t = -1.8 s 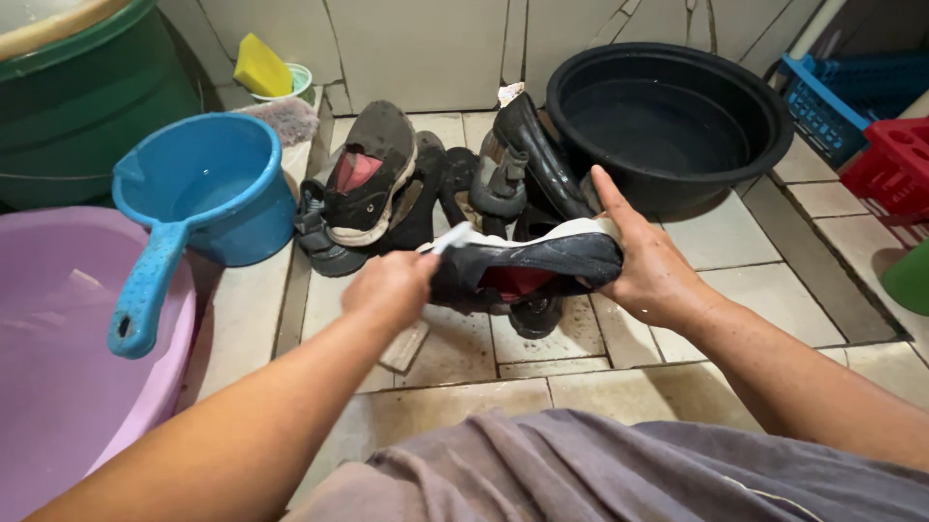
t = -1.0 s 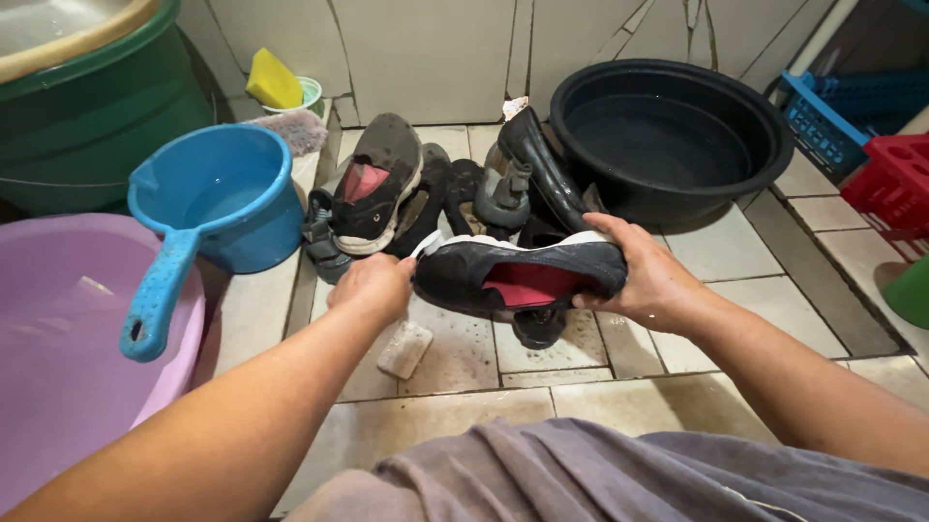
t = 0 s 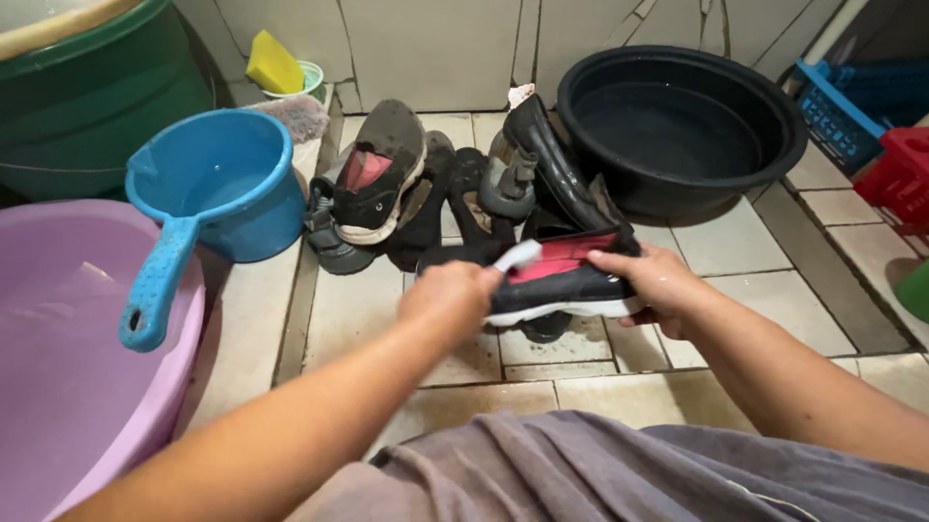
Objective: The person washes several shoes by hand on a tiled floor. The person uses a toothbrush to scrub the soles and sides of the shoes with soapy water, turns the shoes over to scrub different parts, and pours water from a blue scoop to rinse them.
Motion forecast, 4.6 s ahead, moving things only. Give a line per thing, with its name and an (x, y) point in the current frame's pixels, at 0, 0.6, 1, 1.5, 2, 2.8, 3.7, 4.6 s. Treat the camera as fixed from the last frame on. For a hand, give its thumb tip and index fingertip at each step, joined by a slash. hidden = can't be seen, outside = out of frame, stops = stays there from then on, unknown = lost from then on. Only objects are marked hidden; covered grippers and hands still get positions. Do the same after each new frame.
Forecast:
black slip-on shoe with pink lining and white sole: (531, 281) (542, 274) (555, 274) (542, 274) (546, 263) (541, 274) (510, 261) (542, 147)
white toothbrush: (496, 270) (477, 286) (474, 264) (453, 239) (514, 241) (534, 210) (478, 257) (414, 148)
left hand: (492, 276)/(478, 291) (469, 292)/(457, 306) (468, 269)/(460, 280) (445, 239)/(437, 259) (507, 246)/(496, 264) (530, 216)/(518, 243) (472, 252)/(459, 271) (412, 156)/(420, 198)
right hand: (592, 256)/(595, 265) (611, 255)/(608, 278) (622, 273)/(613, 307) (627, 268)/(589, 308) (620, 203)/(580, 259) (593, 168)/(571, 185) (593, 181)/(568, 190) (523, 126)/(525, 107)

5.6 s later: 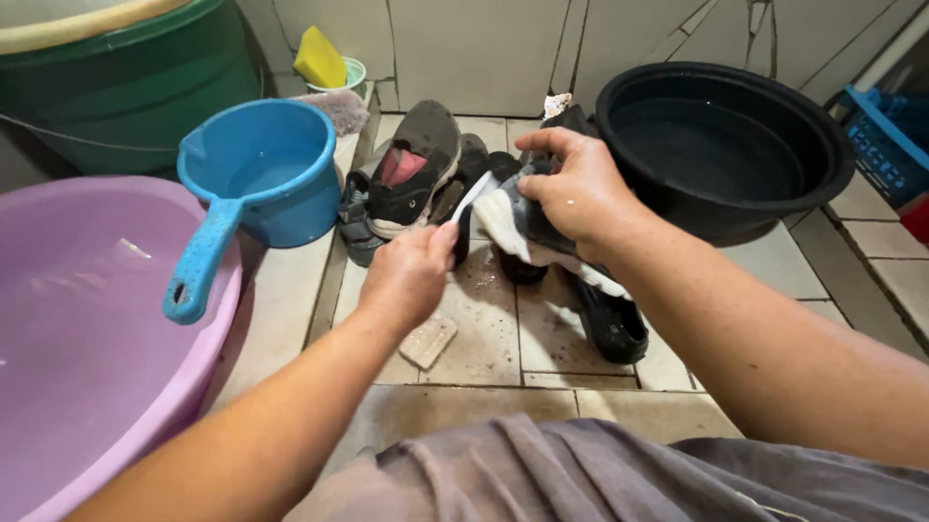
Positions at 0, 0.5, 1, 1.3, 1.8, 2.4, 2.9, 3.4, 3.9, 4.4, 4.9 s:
black slip-on shoe with pink lining and white sole: (540, 225) (554, 210) (544, 225) (508, 234) (481, 229) (482, 248) (497, 283) (484, 287) (494, 251) (509, 219) (491, 234)
white toothbrush: (456, 218) (439, 266) (408, 315) stops
blue plastic water scoop: (258, 173) (258, 173) (258, 173) (258, 173) (271, 149) (436, 50) (548, 69) (521, 64) (507, 41) outside (472, 17)
left hand: (455, 234)/(446, 255) (436, 277)/(424, 286) (395, 207)/(397, 246) (273, 141)/(342, 188) (316, 184)/(339, 186) (466, 131)/(480, 133) (542, 157)/(555, 164) (525, 149)/(543, 164) (504, 115)/(522, 129) (474, 40)/(491, 60) (485, 83)/(503, 96)
right hand: (518, 187)/(514, 149) (585, 104)/(567, 101) (579, 132)/(566, 139) (528, 160)/(540, 158) (493, 274)/(505, 241) (479, 252)/(491, 239) (502, 238)/(489, 221) (493, 237)/(479, 221) (494, 196)/(479, 188) (527, 184)/(515, 170) (508, 198)/(508, 182)

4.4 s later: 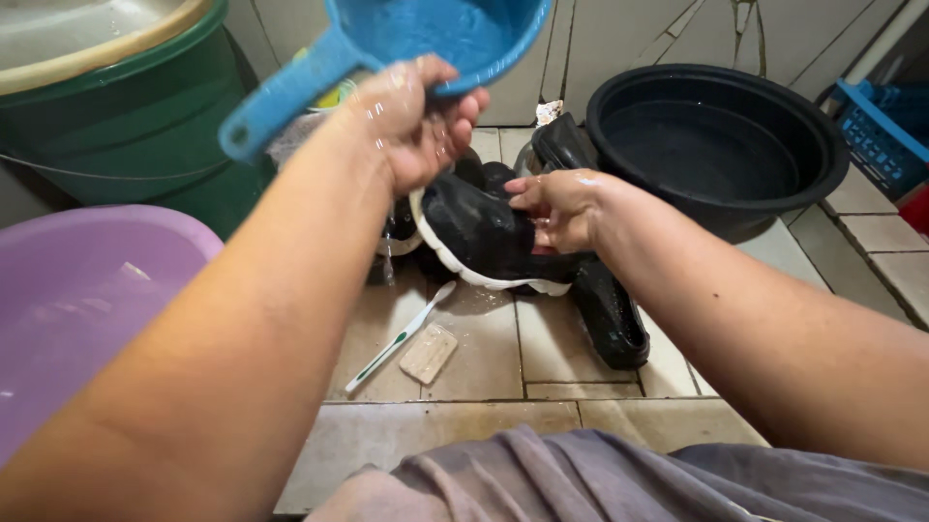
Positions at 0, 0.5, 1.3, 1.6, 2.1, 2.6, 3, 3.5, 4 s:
black slip-on shoe with pink lining and white sole: (496, 236) (480, 251) (494, 262) (505, 266) (534, 251) (589, 267) (697, 245) (710, 310) (722, 310)
black slip-on shoe with pink lining and white sole: (398, 225) (398, 225) (398, 225) (398, 225) (398, 225) (398, 225) (398, 225) (398, 225) (410, 195)
blue plastic water scoop: (433, 26) (444, 49) (518, 83) (521, 85) (444, 72) (288, 120) (268, 171) (250, 185) (250, 185)
left hand: (451, 67)/(469, 85) (465, 106)/(484, 118) (514, 161)/(524, 167) (511, 163)/(520, 169) (461, 133)/(481, 145) (335, 149)/(358, 153) (307, 185)/(330, 186) (301, 158)/(343, 199) (402, 242)/(384, 209)
right hand: (514, 200)/(502, 187) (497, 214)/(496, 198) (509, 290)/(495, 245) (520, 299)/(506, 246) (550, 209)/(539, 217) (603, 247)/(592, 259) (718, 274)/(721, 248) (769, 342)/(738, 315) (588, 304)/(585, 288)

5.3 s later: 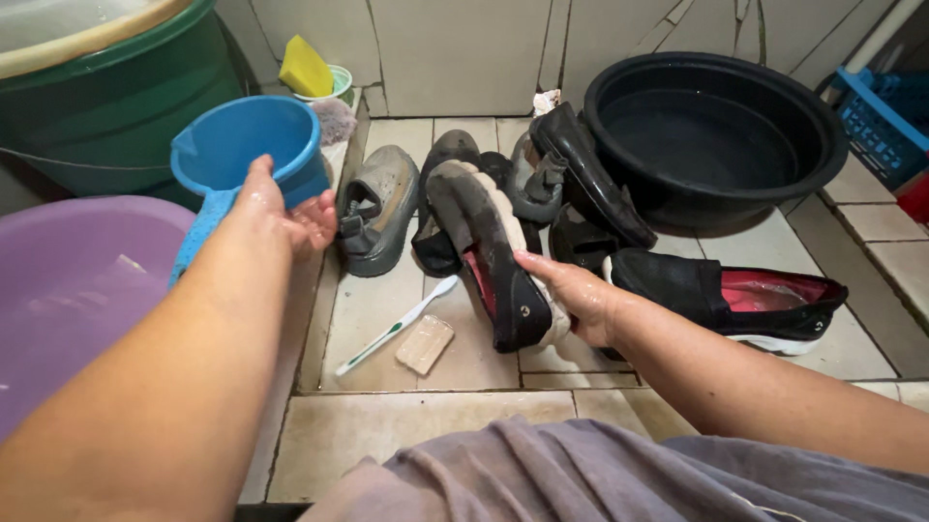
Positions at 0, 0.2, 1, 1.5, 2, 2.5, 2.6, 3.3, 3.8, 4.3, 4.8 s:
black slip-on shoe with pink lining and white sole: (493, 255) (505, 256) (547, 278) (531, 290) (532, 268) (527, 283) (526, 286) (543, 255) stops
white toothbrush: (398, 326) (398, 326) (398, 326) (398, 326) (398, 326) (398, 326) (398, 326) (405, 323) (408, 312) (381, 347) (390, 319)
blue plastic water scoop: (250, 157) (249, 148) (451, 54) (500, 73) (388, 71) (242, 155) (241, 157) (247, 170) stops
beige bar of soap: (424, 344) (424, 344) (424, 344) (424, 344) (424, 344) (424, 344) (424, 344) (424, 344) (424, 344) (429, 339) (432, 311)
left hand: (263, 154)/(314, 182) (293, 174)/(319, 183) (464, 118)/(472, 125) (499, 147)/(504, 153) (410, 131)/(424, 136) (290, 166)/(326, 188) (285, 159)/(324, 190) (388, 332)/(389, 318) (404, 313)/(392, 339) (371, 345)/(354, 359) (370, 326)/(383, 334)
right hand: (519, 253)/(498, 281) (536, 246)/(508, 278) (540, 286)/(517, 266) (504, 263)/(499, 256) (529, 253)/(521, 233) (526, 310)/(526, 292) (533, 324)/(526, 304) (575, 244)/(540, 265) (581, 240)/(546, 261) stops

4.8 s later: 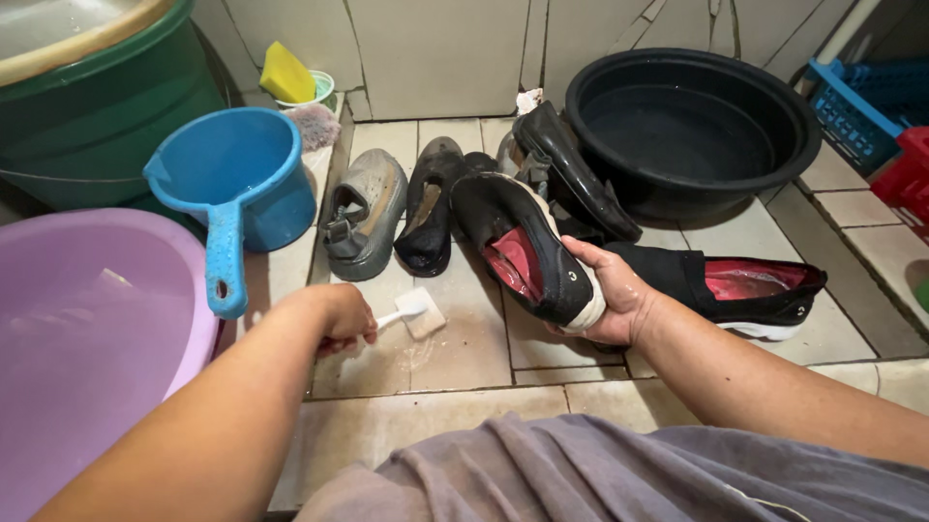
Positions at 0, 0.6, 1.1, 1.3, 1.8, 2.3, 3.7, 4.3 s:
white toothbrush: (379, 322) (507, 274) (508, 257) (522, 270) (498, 259) (506, 266) (481, 229) (476, 229)
left hand: (361, 330)/(374, 337) (500, 273)/(494, 293) (509, 257)/(492, 274) (520, 268)/(501, 283) (497, 262)/(480, 280) (505, 265)/(485, 282) (476, 230)/(471, 246) (471, 229)/(465, 249)
right hand: (564, 237)/(537, 262) (570, 229)/(528, 259) (558, 237)/(524, 258) (566, 230)/(522, 261) (525, 272)/(522, 261) (527, 279)/(530, 271) (528, 285)/(521, 264) (534, 290)/(528, 270)

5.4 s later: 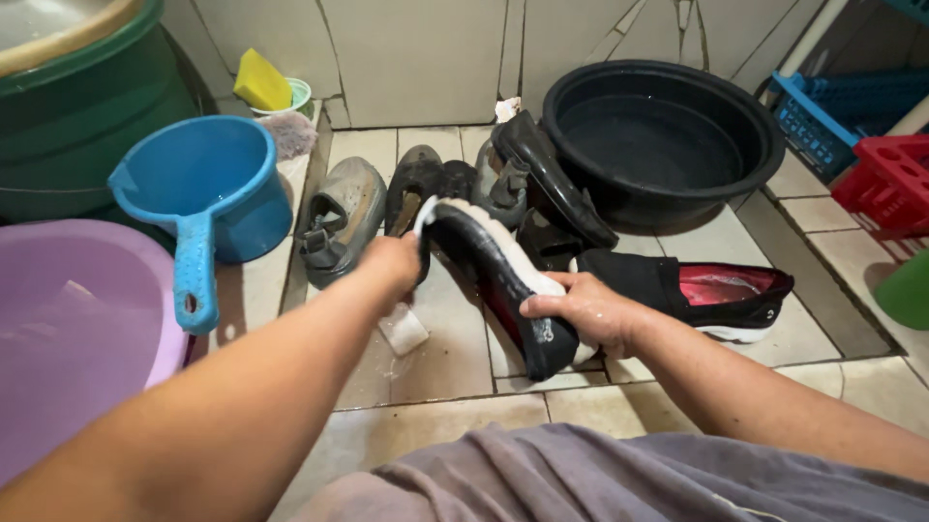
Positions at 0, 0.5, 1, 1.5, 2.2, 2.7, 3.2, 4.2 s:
black slip-on shoe with pink lining and white sole: (508, 286) (516, 281) (516, 272) (519, 264) (522, 258) (526, 237) (528, 242) (505, 243)
white toothbrush: (417, 232) (443, 232) (444, 229) (489, 253) (516, 269) (510, 225) (488, 219) (485, 218)
left hand: (416, 235)/(413, 260) (439, 231)/(434, 252) (445, 226)/(438, 246) (486, 252)/(476, 276) (515, 270)/(506, 284) (507, 225)/(497, 246) (491, 218)/(473, 236) (475, 221)/(472, 231)
right hand: (525, 308)/(518, 293) (529, 292)/(517, 292) (533, 275)/(518, 285) (538, 263)/(523, 286) (558, 237)/(536, 265) (563, 251)/(554, 229) (567, 268)/(552, 234) (577, 275)/(537, 230)

